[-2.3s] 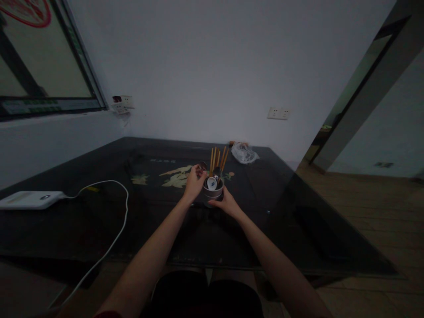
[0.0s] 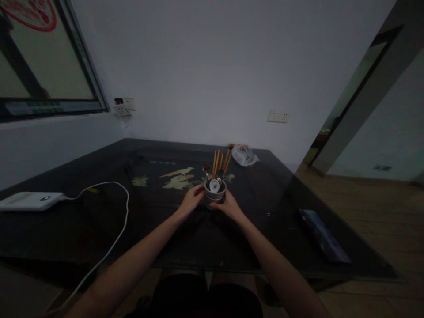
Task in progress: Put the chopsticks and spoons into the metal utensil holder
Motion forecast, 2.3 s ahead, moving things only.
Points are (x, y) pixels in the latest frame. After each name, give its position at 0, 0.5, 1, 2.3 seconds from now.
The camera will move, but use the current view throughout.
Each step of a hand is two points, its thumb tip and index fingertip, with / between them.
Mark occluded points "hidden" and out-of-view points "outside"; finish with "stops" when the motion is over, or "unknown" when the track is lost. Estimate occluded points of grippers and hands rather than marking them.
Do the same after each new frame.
metal utensil holder: (215, 194) (223, 193) (243, 192) (254, 192)
metal spoon: (207, 172) (213, 173) (233, 173) (245, 171)
left hand: (207, 191)/(209, 187) (214, 197)/(215, 187) (234, 198)/(235, 185) (246, 201)/(245, 184)
right hand: (210, 205)/(216, 187) (219, 205)/(221, 186) (240, 202)/(239, 187) (251, 201)/(253, 186)

